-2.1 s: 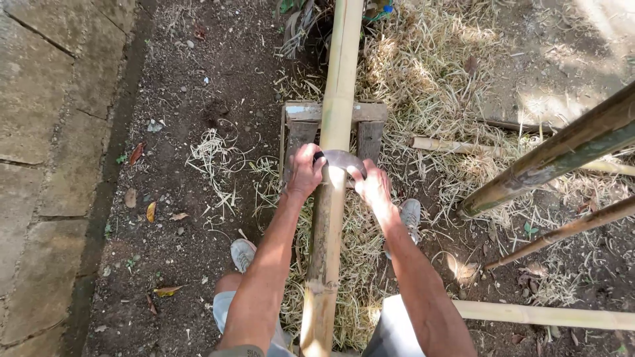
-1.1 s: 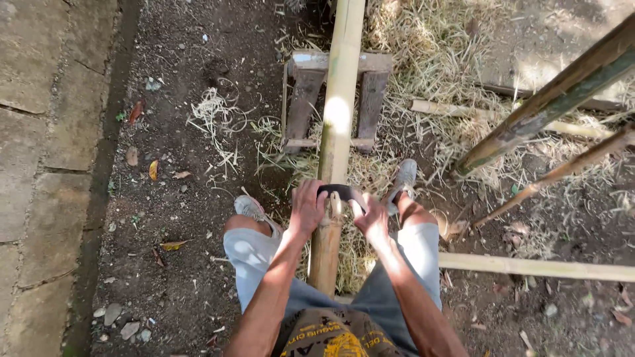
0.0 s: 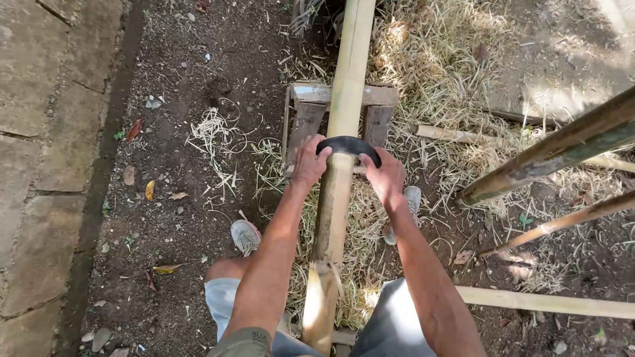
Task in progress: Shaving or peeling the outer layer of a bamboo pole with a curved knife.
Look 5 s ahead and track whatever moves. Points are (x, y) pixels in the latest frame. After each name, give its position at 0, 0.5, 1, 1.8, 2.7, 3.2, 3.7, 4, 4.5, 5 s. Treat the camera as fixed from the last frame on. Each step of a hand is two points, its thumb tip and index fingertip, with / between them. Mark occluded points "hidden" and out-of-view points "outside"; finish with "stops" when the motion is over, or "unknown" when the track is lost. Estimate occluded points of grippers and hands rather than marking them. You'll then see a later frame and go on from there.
curved knife: (349, 145) (346, 171) (339, 253) (349, 145) (338, 247) (348, 141) (339, 183) (331, 252) (340, 177) (344, 158)
left hand: (329, 150)/(325, 144) (328, 176)/(324, 166) (318, 257)/(314, 249) (328, 150)/(325, 140) (315, 250)/(310, 241) (323, 148)/(320, 139) (314, 187)/(311, 178) (305, 251)/(302, 241) (318, 185)/(314, 173) (318, 163)/(314, 153)
right hand: (363, 156)/(366, 157) (362, 182)/(367, 179) (355, 260)/(366, 262) (362, 153)/(375, 151) (354, 254)/(363, 251) (378, 157)/(379, 154) (372, 204)/(375, 203) (359, 274)/(362, 265) (378, 193)/(381, 191) (376, 176)/(384, 179)

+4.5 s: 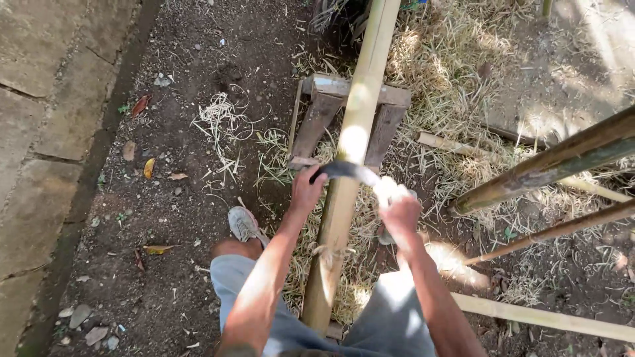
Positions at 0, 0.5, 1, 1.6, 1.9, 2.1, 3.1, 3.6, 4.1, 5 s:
curved knife: (347, 170) (351, 152) (332, 234) (326, 244) (342, 241) (350, 218) (356, 154) (339, 231) (349, 169) (351, 179)
left hand: (324, 174)/(321, 163) (326, 154)/(321, 145) (306, 236)/(302, 225) (356, 193)/(347, 165) (359, 198)/(331, 168) (342, 197)/(331, 172) (333, 157)/(329, 153) (316, 230)/(311, 226) (325, 174)/(322, 169) (327, 182)/(324, 178)
right hand: (383, 188)/(385, 187) (383, 171)/(389, 176) (360, 257)/(364, 247) (351, 254)/(349, 245) (360, 253)/(356, 244) (368, 231)/(371, 224) (376, 169)/(380, 163) (361, 242)/(365, 237) (376, 183)/(379, 182) (374, 193)/(377, 191)

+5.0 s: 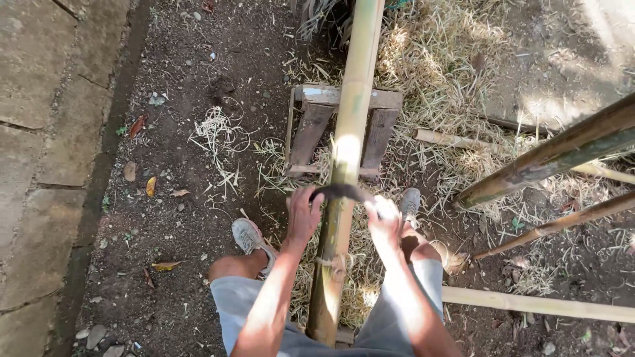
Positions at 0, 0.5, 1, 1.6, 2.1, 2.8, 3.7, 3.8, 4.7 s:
curved knife: (344, 190) (334, 238) (352, 143) (345, 203) (335, 227) (350, 150) (340, 212) (344, 188) (339, 210)
left hand: (320, 194)/(317, 190) (312, 246)/(309, 242) (327, 150)/(324, 143) (318, 208)/(314, 197) (310, 233)/(308, 224) (323, 153)/(324, 151) (315, 221)/(311, 211) (321, 195)/(322, 189) (315, 217)/(311, 208)
right hand: (368, 204)/(372, 201) (363, 250)/(367, 244) (377, 157)/(384, 155) (370, 217)/(375, 212) (366, 243)/(370, 239) (374, 162)/(379, 165) (371, 227)/(374, 224) (375, 204)/(379, 204) (370, 225)/(374, 226)

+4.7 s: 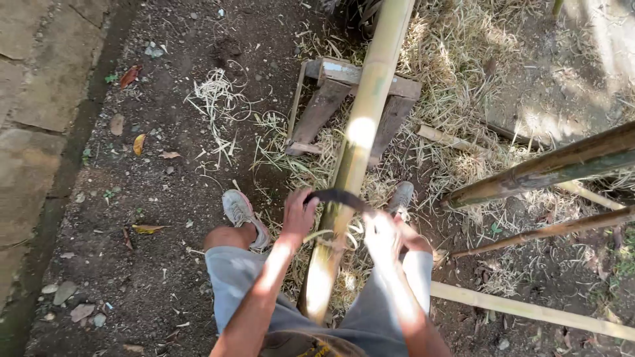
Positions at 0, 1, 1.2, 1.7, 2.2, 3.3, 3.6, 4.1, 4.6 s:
curved knife: (340, 196) (367, 122) (368, 112) (343, 178) (338, 216) (343, 194) (332, 235) (367, 139) (354, 184)
left hand: (315, 200)/(312, 191) (340, 126)/(340, 118) (342, 117)/(338, 106) (319, 184)/(315, 176) (313, 219)/(310, 212) (319, 197)/(315, 188) (308, 242)/(303, 232) (341, 141)/(340, 135) (327, 188)/(327, 182)
right hand: (370, 215)/(373, 217) (393, 141)/(399, 140) (391, 129)/(400, 130) (371, 200)/(374, 200) (367, 235)/(364, 230) (374, 215)/(377, 215) (365, 252)/(375, 244) (391, 160)/(395, 164) (381, 203)/(385, 204)

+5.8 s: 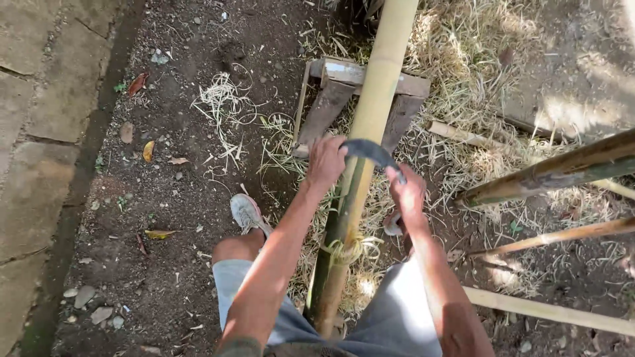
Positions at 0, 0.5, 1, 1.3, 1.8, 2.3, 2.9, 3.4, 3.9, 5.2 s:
curved knife: (369, 150) (371, 152) (344, 237) (352, 200) (366, 143) (342, 240) (367, 128) (360, 158) (340, 235) (337, 242)
left hand: (346, 145)/(347, 143) (348, 150)/(347, 143) (322, 246)/(319, 237) (328, 205)/(326, 194) (341, 146)/(338, 139) (319, 248)/(316, 238) (339, 131)/(340, 128) (336, 163)/(334, 154) (316, 244)/(311, 233) (315, 252)/(312, 241)
right hand: (392, 168)/(393, 170) (395, 167)/(393, 169) (375, 253)/(379, 247) (392, 219)/(386, 205) (390, 162)/(389, 163) (369, 256)/(372, 247) (391, 149)/(394, 149) (385, 177)/(389, 178) (374, 246)/(376, 243) (367, 257)/(375, 249)

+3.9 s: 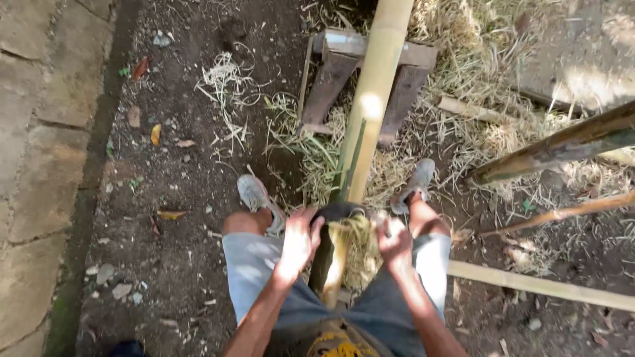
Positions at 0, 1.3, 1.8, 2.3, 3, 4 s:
curved knife: (344, 210) (342, 218) (368, 116) (358, 142) (353, 164) (343, 212)
left hand: (320, 219)/(314, 208) (319, 227)/(316, 217) (344, 115)/(348, 110) (339, 145)/(339, 138) (332, 170)/(332, 161) (322, 212)/(320, 202)
right hand: (379, 221)/(381, 219) (372, 232)/(379, 225) (390, 130)/(396, 135) (384, 154)/(391, 162) (379, 171)/(380, 171) (361, 218)/(371, 212)

